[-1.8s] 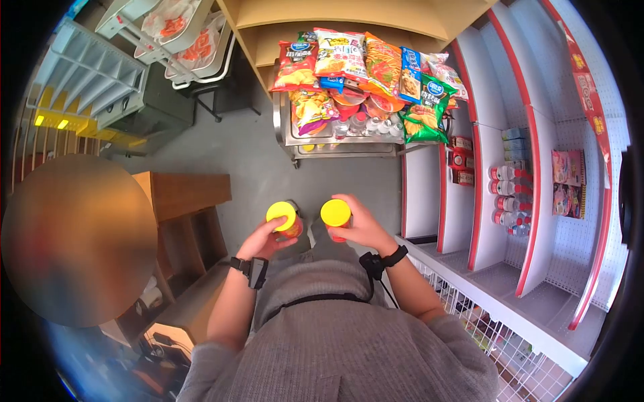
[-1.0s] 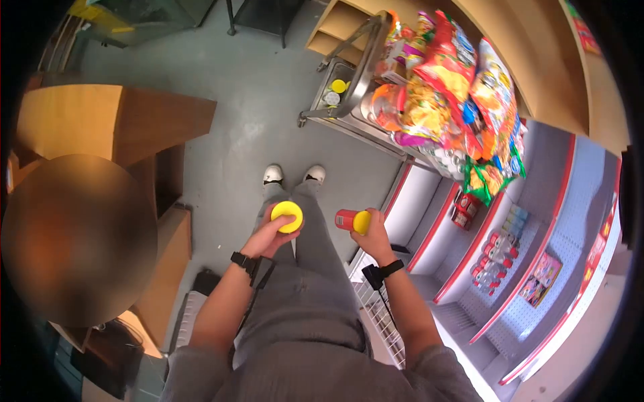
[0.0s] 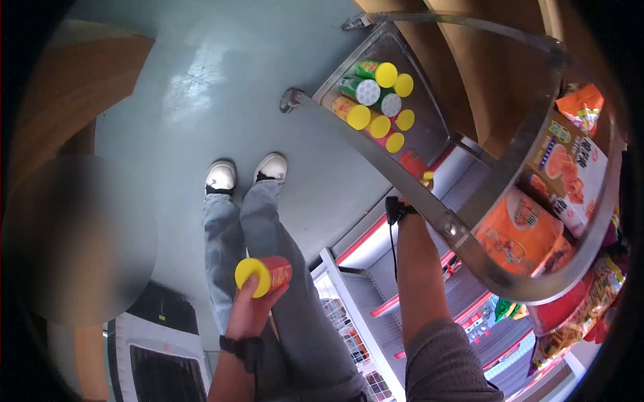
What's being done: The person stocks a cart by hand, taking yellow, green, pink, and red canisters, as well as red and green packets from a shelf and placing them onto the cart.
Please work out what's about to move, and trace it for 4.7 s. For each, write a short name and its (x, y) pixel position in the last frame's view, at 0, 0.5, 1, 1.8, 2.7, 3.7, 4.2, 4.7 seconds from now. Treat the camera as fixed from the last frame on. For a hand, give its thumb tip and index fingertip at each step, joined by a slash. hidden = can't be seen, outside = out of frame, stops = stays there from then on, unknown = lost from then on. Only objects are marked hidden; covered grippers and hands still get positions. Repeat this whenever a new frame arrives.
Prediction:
short red canister with yellow lid: (417, 169) (428, 111) (413, 99) (413, 99) (413, 99) hidden hidden hidden
short red canister with yellow lid: (263, 275) (241, 256) (256, 251) (389, 188) hidden hidden hidden hidden
left hand: (253, 275)/(264, 262) (227, 258)/(238, 243) (255, 252)/(248, 227) (274, 259)/(267, 238) (251, 314)/(256, 308) unknown
right hand: (417, 165)/(426, 170) (429, 115)/(441, 118) (416, 120)/(419, 121) (402, 188)/(407, 186) (358, 238)/(368, 224) unknown

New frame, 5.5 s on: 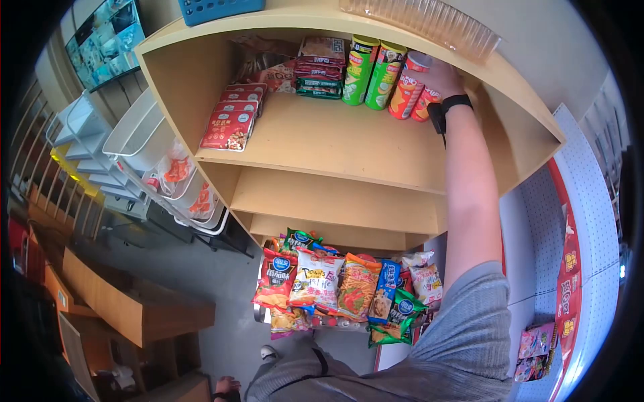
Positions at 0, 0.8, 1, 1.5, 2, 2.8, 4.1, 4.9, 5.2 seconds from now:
tall red potato chips canister: (427, 103) (434, 111) (436, 120) (446, 194) outside outside outside (335, 332) (342, 315)
tall red potato chips canister: (409, 86) (420, 91) (427, 95) (447, 156) (285, 379) outside (223, 395) (269, 396) (276, 395)
left hand: (228, 376)/(234, 377) (230, 373)/(233, 373) (228, 370)/(230, 368) (204, 328)/(206, 326) outside/(284, 381) outside outside/(224, 393) (272, 396)/(265, 386) (279, 394)/(271, 385)
right hand: (408, 71)/(425, 46) (425, 82)/(444, 63) (441, 88)/(460, 74) (485, 151)/(487, 136) outside/(295, 373) outside outside/(335, 401) (334, 336)/(345, 329) (341, 319)/(351, 310)

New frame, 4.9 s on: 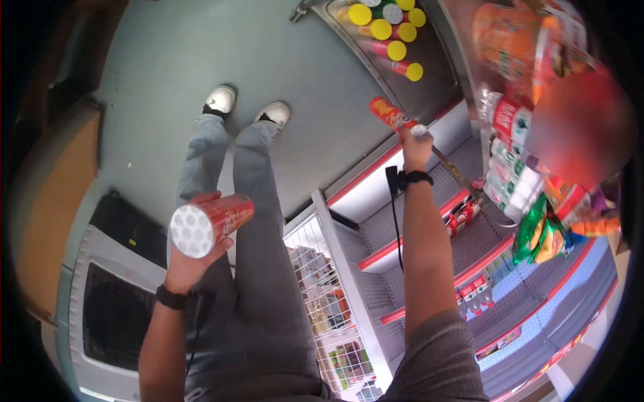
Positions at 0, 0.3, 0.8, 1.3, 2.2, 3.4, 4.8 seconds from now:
tall red potato chips canister: (399, 119) (408, 96) (424, 73) (428, 64) (418, 45) (418, 45) hidden
tall red potato chips canister: (211, 222) (225, 207) (234, 186) (244, 179) (351, 134) (419, 66) hidden
left hand: (231, 245)/(215, 199) (244, 227)/(226, 186) (253, 204)/(232, 168) (265, 203)/(246, 159) (309, 169)/(319, 122) (221, 185)/(218, 169) (98, 291)/(98, 233)
right hand: (402, 127)/(419, 129) (410, 103)/(432, 105) (425, 75)/(447, 77) (425, 65)/(448, 64) (367, 159)/(384, 140) (421, 67)/(431, 67) (550, 386)/(553, 383)

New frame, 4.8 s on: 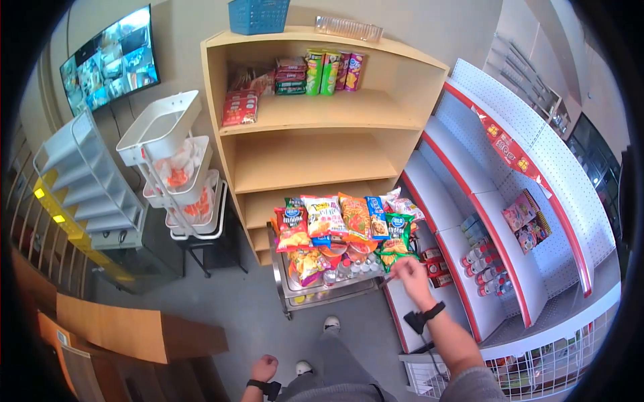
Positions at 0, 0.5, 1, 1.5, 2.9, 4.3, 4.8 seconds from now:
pink potato chips canister: (353, 72) (353, 72) hidden hidden (373, 87) (394, 321) (422, 316)
pink potato chips canister: (342, 71) (342, 71) (342, 71) hidden (366, 76) (342, 308) (332, 339)
right hand: (398, 266)/(396, 265) (375, 103)/(379, 91) unknown

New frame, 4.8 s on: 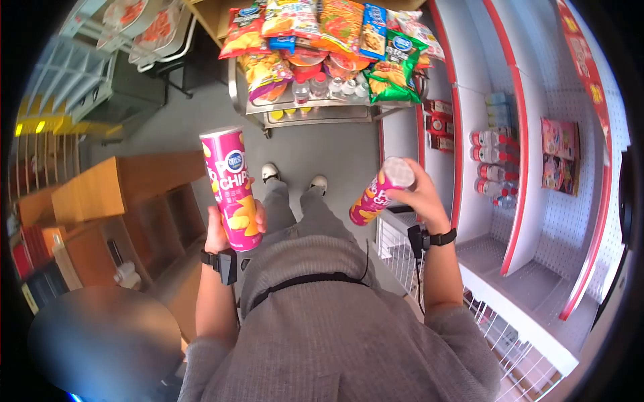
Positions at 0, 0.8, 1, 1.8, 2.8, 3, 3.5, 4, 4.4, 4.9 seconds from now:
pink potato chips canister: (380, 192) (289, 176) (292, 166) (299, 120) (315, 100) (307, 103) stops
pink potato chips canister: (232, 189) (200, 218) (217, 217) (262, 208) (266, 198) (265, 196) (276, 160) (328, 109) (322, 105) (318, 106)
left hand: (203, 209)/(253, 186) (211, 230)/(213, 213) (234, 226)/(229, 217) (275, 213)/(268, 212) (278, 203)/(272, 202) (280, 201)/(272, 197) (295, 174)/(285, 160) (280, 203)/(276, 199) (284, 199)/(281, 197) (283, 198)/(281, 196)
right hand: (387, 193)/(392, 163) (324, 184)/(333, 165) (323, 170)/(333, 156) (317, 114)/(329, 105) (328, 96)/(333, 92) (325, 100)/(330, 101) (298, 168)/(295, 154) (340, 107)/(348, 99) (329, 103)/(337, 92) (334, 125)/(336, 122)

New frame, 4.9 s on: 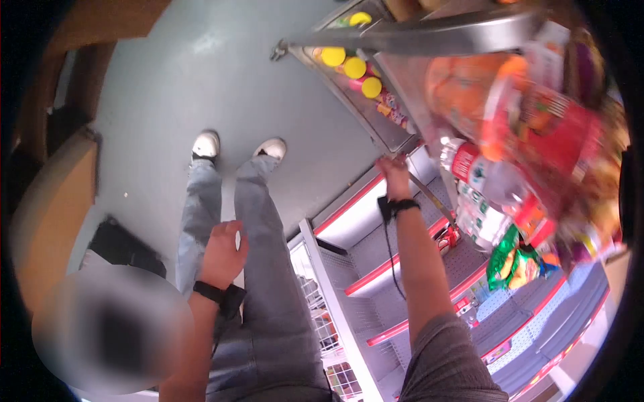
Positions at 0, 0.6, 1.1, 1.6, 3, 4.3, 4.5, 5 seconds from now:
left hand: (243, 238)/(239, 227) (207, 364)/(204, 341) (399, 399)/(375, 370) outside (55, 265)/(69, 195) unknown
right hand: (384, 162)/(386, 156) (360, 340)/(356, 326) (417, 361)/(406, 357) unknown

